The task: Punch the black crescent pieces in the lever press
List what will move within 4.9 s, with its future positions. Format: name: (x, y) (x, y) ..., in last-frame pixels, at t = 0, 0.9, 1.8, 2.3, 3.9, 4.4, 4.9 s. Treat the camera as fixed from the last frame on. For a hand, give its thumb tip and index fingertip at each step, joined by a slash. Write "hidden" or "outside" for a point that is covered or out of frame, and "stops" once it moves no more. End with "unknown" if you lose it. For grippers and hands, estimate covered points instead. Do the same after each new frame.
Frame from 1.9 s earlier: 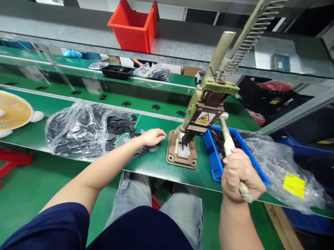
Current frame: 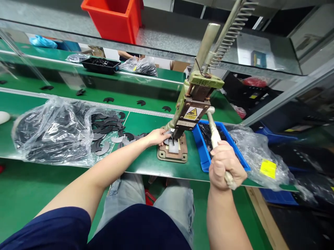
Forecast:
tape-wrapped press lever: (217, 144) (218, 144) (272, 108) stops
grey-black crescent piece: (168, 140) (168, 141) (160, 153) (167, 160) hidden hidden hidden
black crescent piece with clip: (173, 138) (173, 138) (169, 154) (173, 156) hidden hidden hidden
left hand: (172, 136)/(168, 138) (172, 136)/(168, 139) (165, 150)/(158, 153) (170, 158)/(163, 158) unknown
right hand: (216, 161)/(216, 169) (218, 161)/(218, 170) (168, 159)/(167, 157) (172, 167)/(171, 164) (215, 153)/(217, 146) (214, 147)/(215, 146) (203, 156)/(201, 151)

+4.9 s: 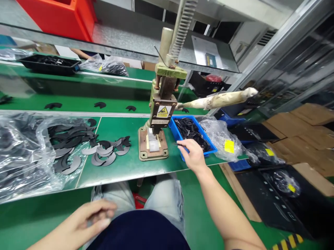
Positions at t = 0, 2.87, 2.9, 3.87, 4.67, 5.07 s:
tape-wrapped press lever: (219, 101) (219, 101) (219, 101) (217, 108) (192, 129) (186, 134)
small black clip: (180, 144) (118, 199) (117, 199) (148, 138) (154, 137) (154, 137)
left hand: (113, 212)/(122, 201) (114, 207)/(121, 199) (114, 207)/(120, 200) (145, 142)/(146, 141) (149, 138)/(153, 139) (118, 136)/(119, 134)
right hand: (180, 147)/(177, 143) (183, 174)/(184, 176) (186, 176)/(187, 179) (213, 101)/(204, 92) unknown

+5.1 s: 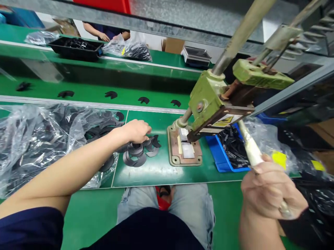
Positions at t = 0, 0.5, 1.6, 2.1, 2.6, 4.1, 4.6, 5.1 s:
tape-wrapped press lever: (257, 160) (258, 160) (263, 163) stops
black crescent piece: (148, 142) (151, 142) (183, 146) (184, 141) stops
grey-black crescent piece: hidden hidden hidden hidden hidden (156, 136) (162, 135) (179, 140)
left hand: (148, 139)/(149, 135) (149, 144)/(148, 141) (186, 140)/(178, 143) (189, 142)/(184, 141) (191, 141)/(185, 142) (159, 139)/(152, 135) (161, 135)/(158, 138) (182, 142)/(177, 140)
right hand: (270, 188)/(259, 193) (267, 188)/(260, 193) (271, 194)/(263, 199) (274, 194)/(263, 198) (270, 193)/(264, 200) (272, 193)/(264, 198) (273, 194)/(264, 198) (275, 196)/(264, 199)

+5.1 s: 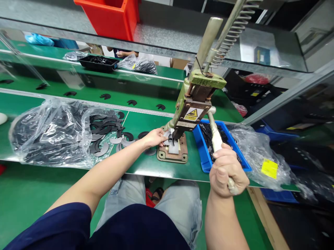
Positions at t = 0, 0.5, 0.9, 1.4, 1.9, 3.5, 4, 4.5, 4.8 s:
tape-wrapped press lever: (219, 146) (219, 146) (223, 146) (286, 110) stops
small black clip: (173, 141) (173, 141) (173, 141) (170, 143) (176, 162) hidden hidden hidden hidden
black crescent piece: (173, 138) (173, 138) (173, 138) (170, 142) (174, 160) hidden hidden hidden hidden
grey-black crescent piece: (167, 136) (167, 138) (167, 140) (163, 143) (166, 157) hidden hidden hidden hidden
left hand: (170, 138)/(165, 136) (170, 137)/(164, 137) (172, 138)/(164, 137) (169, 141)/(160, 142) (174, 158)/(164, 157) (157, 173)/(160, 170) (157, 172)/(159, 169) (159, 168)/(158, 161) (157, 168)/(157, 161)
right hand: (220, 168)/(217, 175) (221, 167)/(218, 175) (234, 164)/(227, 172) (196, 147)/(204, 139) (171, 160)/(170, 161) unknown

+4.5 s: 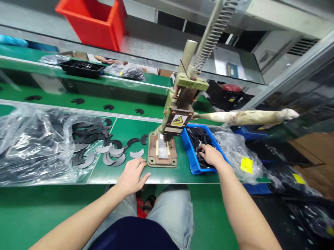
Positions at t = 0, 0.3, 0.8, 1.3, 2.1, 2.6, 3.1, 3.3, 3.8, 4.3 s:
tape-wrapped press lever: (248, 117) (248, 117) (248, 117) (248, 117) (248, 117) (248, 117) (240, 122) (218, 141) (202, 147) (202, 147)
small black clip: hidden hidden (197, 149) (202, 144) (157, 175) (155, 154) (162, 144) stops
left hand: (148, 174)/(148, 166) (147, 173)/(147, 167) (147, 176)/(147, 170) (147, 174)/(148, 168) (153, 179)/(155, 174) (156, 155)/(154, 152) (159, 144)/(162, 145) (160, 144)/(162, 146) (141, 131)/(141, 129) (148, 137)/(145, 134)
right hand: (199, 152)/(198, 148) (200, 152)/(198, 149) (194, 149)/(197, 150) (201, 146)/(199, 143) (165, 177)/(165, 164) (195, 152)/(206, 137) (237, 122)/(232, 128) (215, 152)/(219, 159) (199, 167)/(199, 171) (197, 167)/(199, 171)

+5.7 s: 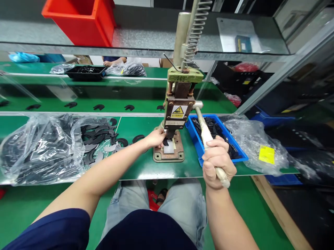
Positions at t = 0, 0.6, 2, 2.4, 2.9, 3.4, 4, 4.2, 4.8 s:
tape-wrapped press lever: (208, 140) (207, 139) (206, 139) (206, 138) (206, 137) (207, 139) (253, 102) (256, 94) (256, 94)
small black clip: (169, 142) (169, 142) (169, 142) (169, 142) (169, 142) (169, 142) (169, 142) (162, 141) (167, 159)
black crescent piece: (166, 140) (166, 136) (166, 136) (166, 136) (166, 136) (166, 136) (166, 136) (161, 139) (163, 157)
grey-black crescent piece: hidden (143, 149) (151, 146) (154, 141) (161, 138) (161, 139) (163, 139) (158, 140) (157, 154)
left hand: (169, 133)/(167, 136) (142, 154)/(139, 147) (152, 149)/(149, 149) (155, 137)/(150, 140) (164, 136)/(161, 137) (165, 137)/(162, 137) (166, 136)/(161, 138) (161, 137)/(154, 140) (162, 156)/(154, 158)
right hand: (204, 161)/(207, 166) (205, 160)/(207, 165) (205, 159)/(206, 165) (205, 158)/(206, 165) (205, 159)/(207, 165) (206, 159)/(206, 165) (246, 99)/(247, 95) (217, 121)/(235, 106) (162, 159)/(162, 159)

